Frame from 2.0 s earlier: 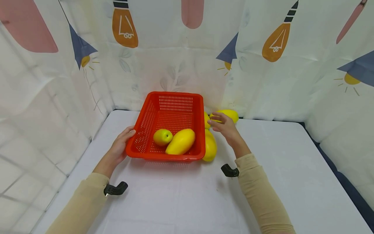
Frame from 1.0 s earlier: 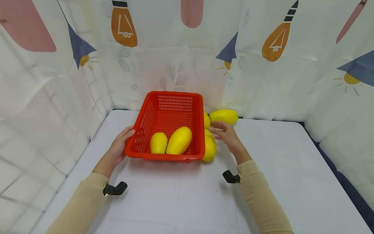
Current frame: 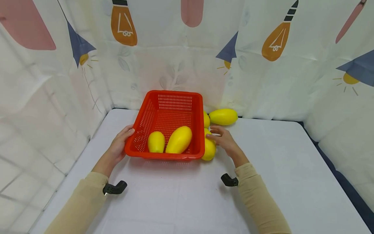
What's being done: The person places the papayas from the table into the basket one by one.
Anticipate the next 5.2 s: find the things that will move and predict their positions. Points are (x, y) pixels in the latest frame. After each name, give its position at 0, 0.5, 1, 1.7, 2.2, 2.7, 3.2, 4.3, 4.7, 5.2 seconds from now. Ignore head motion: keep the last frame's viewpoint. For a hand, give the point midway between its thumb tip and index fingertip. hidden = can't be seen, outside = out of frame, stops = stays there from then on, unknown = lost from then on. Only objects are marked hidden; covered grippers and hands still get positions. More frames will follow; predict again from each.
plump yellow papaya: (208, 145) (208, 145) (208, 145) (209, 145) (210, 144) (211, 142) (213, 140) (218, 133) (216, 127) (213, 125)
right hand: (203, 131) (201, 133) (200, 134) (202, 134) (203, 133) (205, 132) (208, 129) (215, 122) (213, 116) (210, 114)

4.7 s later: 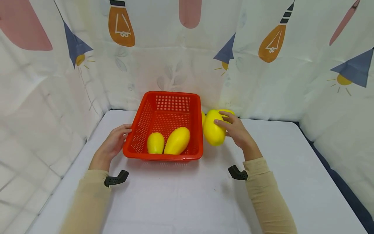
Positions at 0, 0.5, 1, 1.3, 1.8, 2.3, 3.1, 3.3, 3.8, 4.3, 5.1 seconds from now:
plump yellow papaya: (214, 127) (212, 126) (206, 125) (201, 123) (198, 123) (194, 123) (187, 125) (186, 126) (183, 126) (180, 127) (157, 117)
right hand: (211, 117) (209, 114) (202, 113) (198, 112) (194, 111) (191, 111) (183, 114) (181, 114) (177, 115) (175, 116) (182, 113)

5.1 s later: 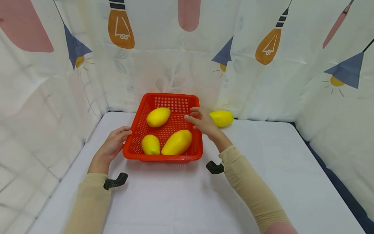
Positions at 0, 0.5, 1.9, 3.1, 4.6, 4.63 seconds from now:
right hand: (181, 114) (187, 113) (198, 116) (200, 121) stops

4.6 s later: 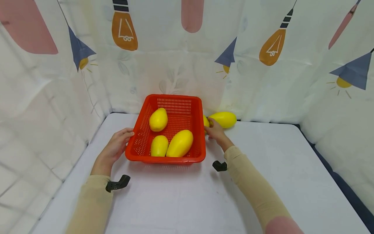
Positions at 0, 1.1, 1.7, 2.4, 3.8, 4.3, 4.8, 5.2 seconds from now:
small yellow papaya: (206, 123) (207, 124) (208, 122) (213, 121) (214, 114) (211, 115) (208, 113) (204, 113)
right hand: (200, 122) (200, 122) (204, 121) (212, 120) (212, 112) (209, 112) (205, 112) (202, 112)

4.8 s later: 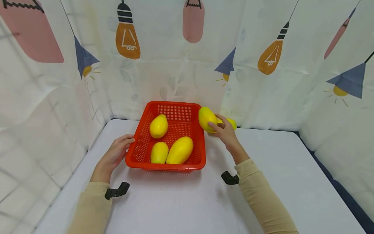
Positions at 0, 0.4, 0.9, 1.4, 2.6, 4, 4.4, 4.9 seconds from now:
small yellow papaya: (208, 120) (204, 120) (202, 120) (201, 120) (186, 125) stops
right hand: (205, 118) (202, 118) (200, 119) (199, 119) (217, 120) (225, 122) stops

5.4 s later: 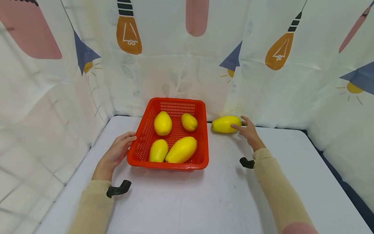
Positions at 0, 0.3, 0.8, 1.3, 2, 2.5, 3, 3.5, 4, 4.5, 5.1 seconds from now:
long yellow papaya: (227, 125) (227, 125) (227, 125) (226, 125) (226, 125) (227, 120) (226, 115) (223, 112) (217, 113) (213, 112) (177, 132)
right hand: (232, 120) (232, 120) (229, 120) (227, 120) (227, 122) (229, 117) (230, 112) (225, 110) (221, 110) (216, 110) (208, 115)

